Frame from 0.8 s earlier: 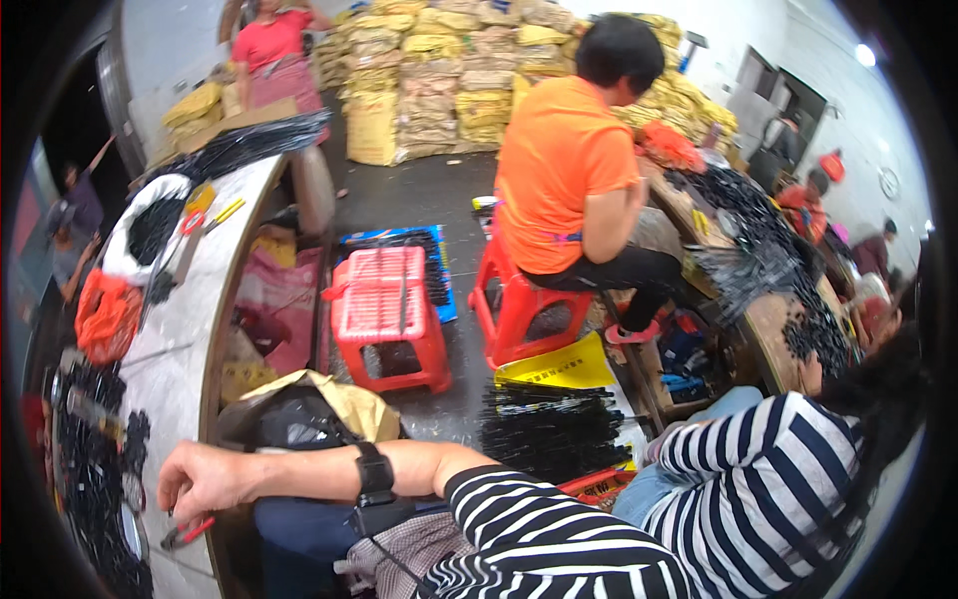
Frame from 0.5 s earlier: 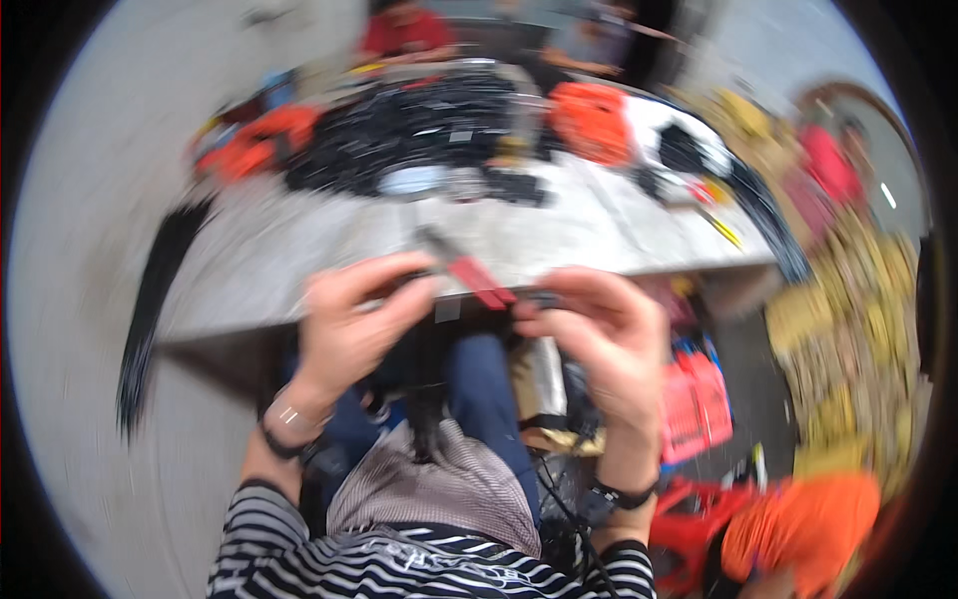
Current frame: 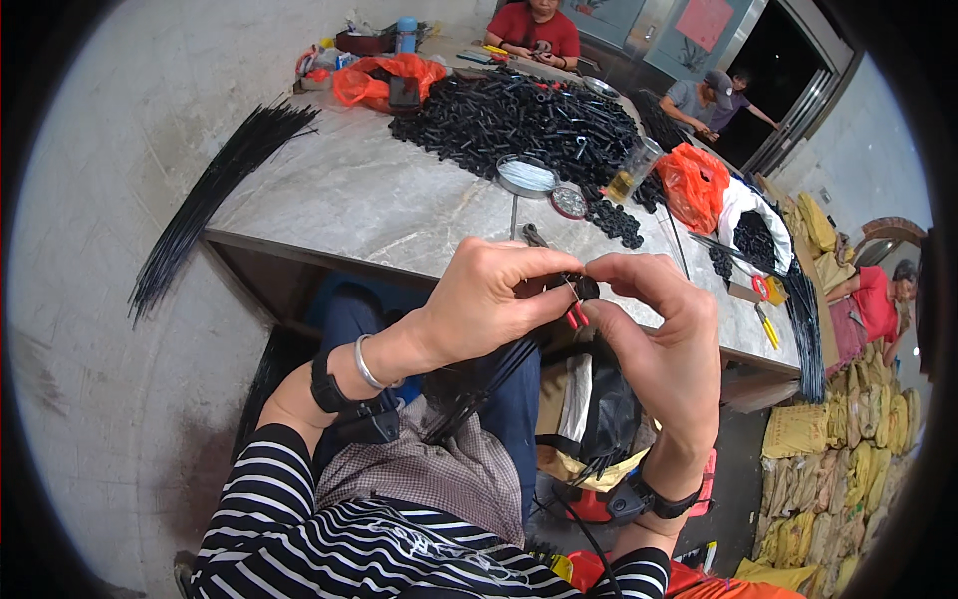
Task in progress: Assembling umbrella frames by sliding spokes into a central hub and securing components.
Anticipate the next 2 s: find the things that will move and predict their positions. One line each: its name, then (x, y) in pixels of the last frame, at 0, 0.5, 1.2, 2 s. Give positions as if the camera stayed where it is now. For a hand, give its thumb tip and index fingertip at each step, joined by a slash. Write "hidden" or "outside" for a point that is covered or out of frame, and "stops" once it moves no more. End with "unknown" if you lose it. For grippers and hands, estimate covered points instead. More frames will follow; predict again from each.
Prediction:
bundle of black umbrella spokes: (486, 377) (481, 366) (478, 341) (479, 337)
black plastic umbrella hub: (578, 286) (566, 274) (542, 248) (535, 246)
left hand: (566, 293)/(578, 266) (552, 300)/(575, 256) (528, 257)/(541, 229) (524, 252)/(534, 230)
right hand: (604, 305)/(609, 266) (595, 296)/(593, 261) (555, 298)/(575, 233) (544, 262)/(557, 235)

